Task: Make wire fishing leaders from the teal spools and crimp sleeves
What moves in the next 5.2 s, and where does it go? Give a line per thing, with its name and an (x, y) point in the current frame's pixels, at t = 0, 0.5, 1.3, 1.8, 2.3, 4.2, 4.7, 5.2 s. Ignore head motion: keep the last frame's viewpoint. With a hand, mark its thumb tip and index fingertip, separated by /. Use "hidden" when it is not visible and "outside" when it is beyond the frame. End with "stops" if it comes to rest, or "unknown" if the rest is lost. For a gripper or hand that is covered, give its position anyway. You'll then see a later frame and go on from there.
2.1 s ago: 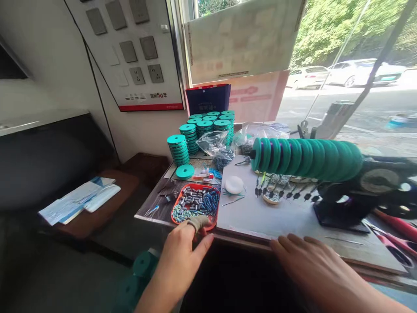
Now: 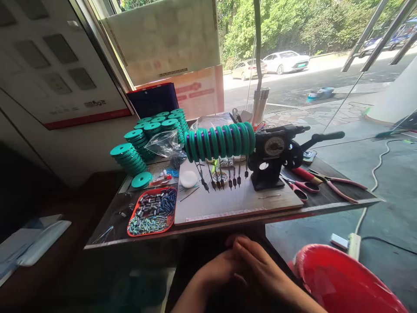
left hand: (251, 261)/(256, 261) (290, 285)/(276, 276) (275, 254)/(281, 250) (265, 238)/(266, 205) (267, 235)/(269, 205) (270, 218)/(273, 223) (265, 216)/(268, 218) (263, 216)/(267, 217)

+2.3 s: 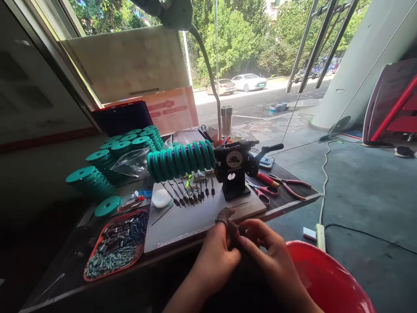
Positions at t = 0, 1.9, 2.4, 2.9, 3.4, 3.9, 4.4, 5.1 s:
pink-handled scissors: (261, 191) (261, 191) (261, 191) (261, 191) (284, 199) (269, 251) (249, 245) (249, 242)
left hand: (236, 252)/(238, 219) (239, 232)/(243, 236) (237, 230)/(241, 231) (235, 230)/(239, 231) (233, 228)/(239, 226) (233, 222)/(241, 224) (236, 214)/(237, 213) (239, 218)/(238, 212)
right hand: (239, 237)/(238, 232) (226, 230)/(221, 234) unknown

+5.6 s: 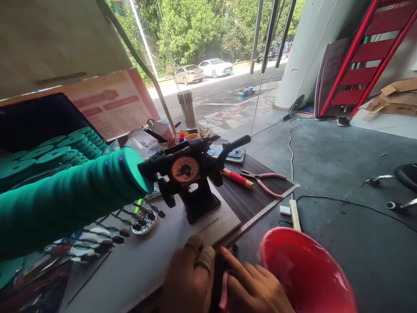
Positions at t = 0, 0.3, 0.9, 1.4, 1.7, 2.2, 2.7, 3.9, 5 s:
pink-handled scissors: (224, 293) (225, 296) (226, 298) (237, 301) (233, 306) (250, 282) (246, 266) hidden (228, 295)
left hand: (205, 255)/(205, 244) (200, 250)/(205, 248) (202, 260)/(200, 248) (202, 278)/(201, 291) (201, 294)/(203, 300) (203, 287)/(204, 290) (212, 287)/(217, 283) (209, 252)/(215, 258) (208, 254)/(213, 257)
right hand: (236, 286)/(235, 281) (234, 290)/(236, 283) (233, 287)/(235, 282) outside/(244, 303) outside/(239, 311) (235, 299)/(232, 285) (222, 284)/(233, 259) unknown

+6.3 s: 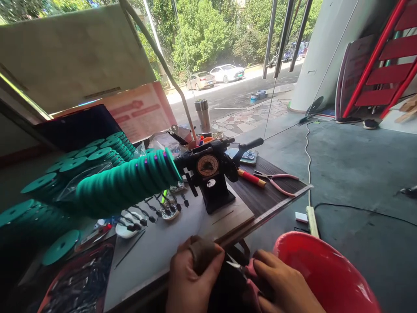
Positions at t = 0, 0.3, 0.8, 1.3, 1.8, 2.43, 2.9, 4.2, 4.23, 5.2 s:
pink-handled scissors: (249, 275) (247, 278) (248, 275) (244, 254) (250, 251) (260, 245) (260, 248) (260, 249) (260, 249) hidden
left hand: (223, 247)/(221, 255) (224, 257)/(220, 260) (227, 256)/(226, 261) (224, 264)/(230, 240) (229, 265)/(231, 243) (231, 259)/(233, 251) (229, 250)/(231, 254) (235, 264)/(237, 254) (235, 265)/(238, 255) (227, 236)/(232, 237)
right hand: (252, 280)/(251, 276) (247, 284)/(252, 290) (249, 273)/(257, 285) (225, 263)/(221, 261) (231, 258)/(229, 263) (240, 252)/(239, 259) (239, 258)/(244, 267) stops

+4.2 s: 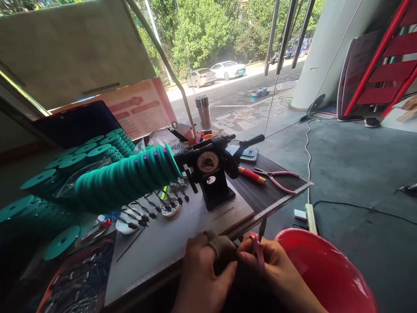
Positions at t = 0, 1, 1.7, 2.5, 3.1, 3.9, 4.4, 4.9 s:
pink-handled scissors: (259, 245) hidden (247, 271) (263, 273) (245, 270) (257, 247) (252, 243) (252, 245)
left hand: (234, 260)/(237, 251) (226, 232)/(231, 233) (222, 239)/(227, 232) (220, 238)/(223, 239) (226, 253)/(223, 254) (214, 277)/(203, 219) (222, 277)/(214, 226) (222, 242)/(224, 239)

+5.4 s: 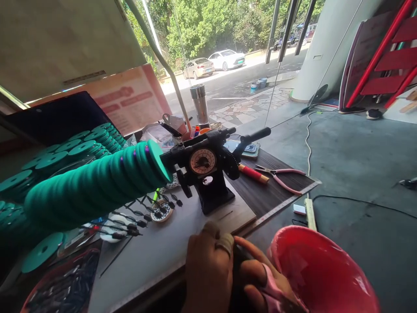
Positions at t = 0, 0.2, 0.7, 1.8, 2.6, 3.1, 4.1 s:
pink-handled scissors: (254, 282) (254, 292) (250, 293) (251, 293) (245, 286) (257, 278) (264, 251)
left hand: (223, 240)/(224, 239) (221, 241)/(222, 236) (218, 246)/(219, 239) (216, 250)/(216, 241) (218, 283)/(217, 288) (222, 300)/(211, 248) (227, 255)/(229, 252)

